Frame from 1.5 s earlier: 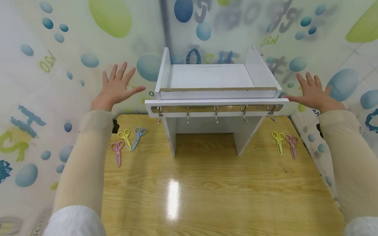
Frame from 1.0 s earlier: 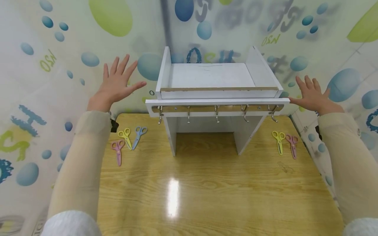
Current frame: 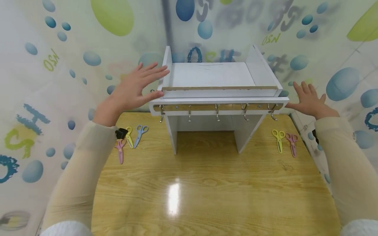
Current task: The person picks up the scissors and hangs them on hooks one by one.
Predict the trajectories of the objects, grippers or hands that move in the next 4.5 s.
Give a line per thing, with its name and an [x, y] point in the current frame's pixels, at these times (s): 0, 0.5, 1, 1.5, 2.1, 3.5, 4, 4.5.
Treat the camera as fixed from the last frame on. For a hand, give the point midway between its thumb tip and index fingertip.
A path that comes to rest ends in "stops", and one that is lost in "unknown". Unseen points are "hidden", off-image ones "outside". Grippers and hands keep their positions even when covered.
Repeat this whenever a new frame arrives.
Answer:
left hand: [163, 82] [165, 90] stops

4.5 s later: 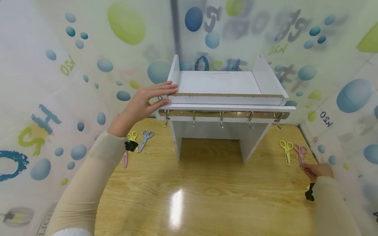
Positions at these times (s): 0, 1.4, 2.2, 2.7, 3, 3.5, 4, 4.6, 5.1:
pink scissors: [301, 156] hidden hidden [318, 116] [326, 111] [317, 126] [297, 136] [285, 139] [279, 140]

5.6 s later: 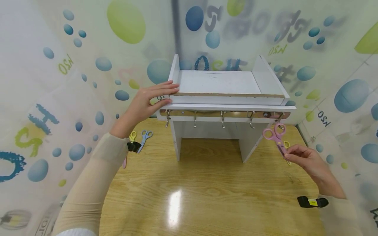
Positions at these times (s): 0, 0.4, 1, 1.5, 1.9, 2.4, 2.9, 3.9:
pink scissors: [278, 140] [276, 139] [270, 134] stops
right hand: [283, 155] [282, 152] [289, 148] [298, 144] [300, 143] [299, 147] [298, 155] [292, 157]

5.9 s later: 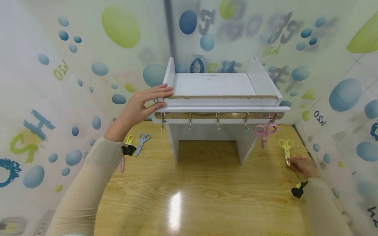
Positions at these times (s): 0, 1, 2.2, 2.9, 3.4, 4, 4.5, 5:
yellow scissors: [286, 151] [304, 129] [295, 122] [260, 135] [248, 141] [246, 141] [240, 134] [240, 134]
right hand: [286, 160] [303, 140] [296, 140] [266, 150] [257, 154] [255, 153] [268, 146] [282, 123]

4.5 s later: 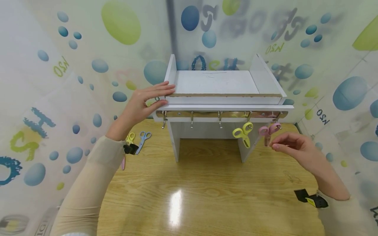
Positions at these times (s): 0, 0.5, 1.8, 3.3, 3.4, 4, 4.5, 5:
pink scissors: [123, 161] [123, 161] [123, 161] [123, 161] [123, 161] [125, 156] [125, 157] [128, 154]
right hand: [271, 145] [286, 122] [276, 101] stops

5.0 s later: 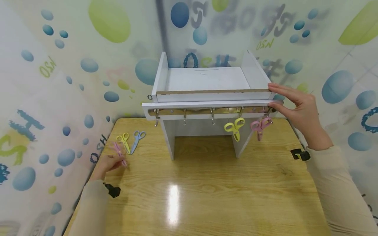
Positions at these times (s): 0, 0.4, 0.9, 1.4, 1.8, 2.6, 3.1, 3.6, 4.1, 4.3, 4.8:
pink scissors: [120, 154] [120, 134] [129, 122] [165, 133] [190, 137] [206, 137] [210, 128] stops
left hand: [119, 161] [122, 141] [134, 138] [165, 149] [188, 152] [203, 150] [191, 149] [160, 148] [131, 137] [124, 136] [127, 145]

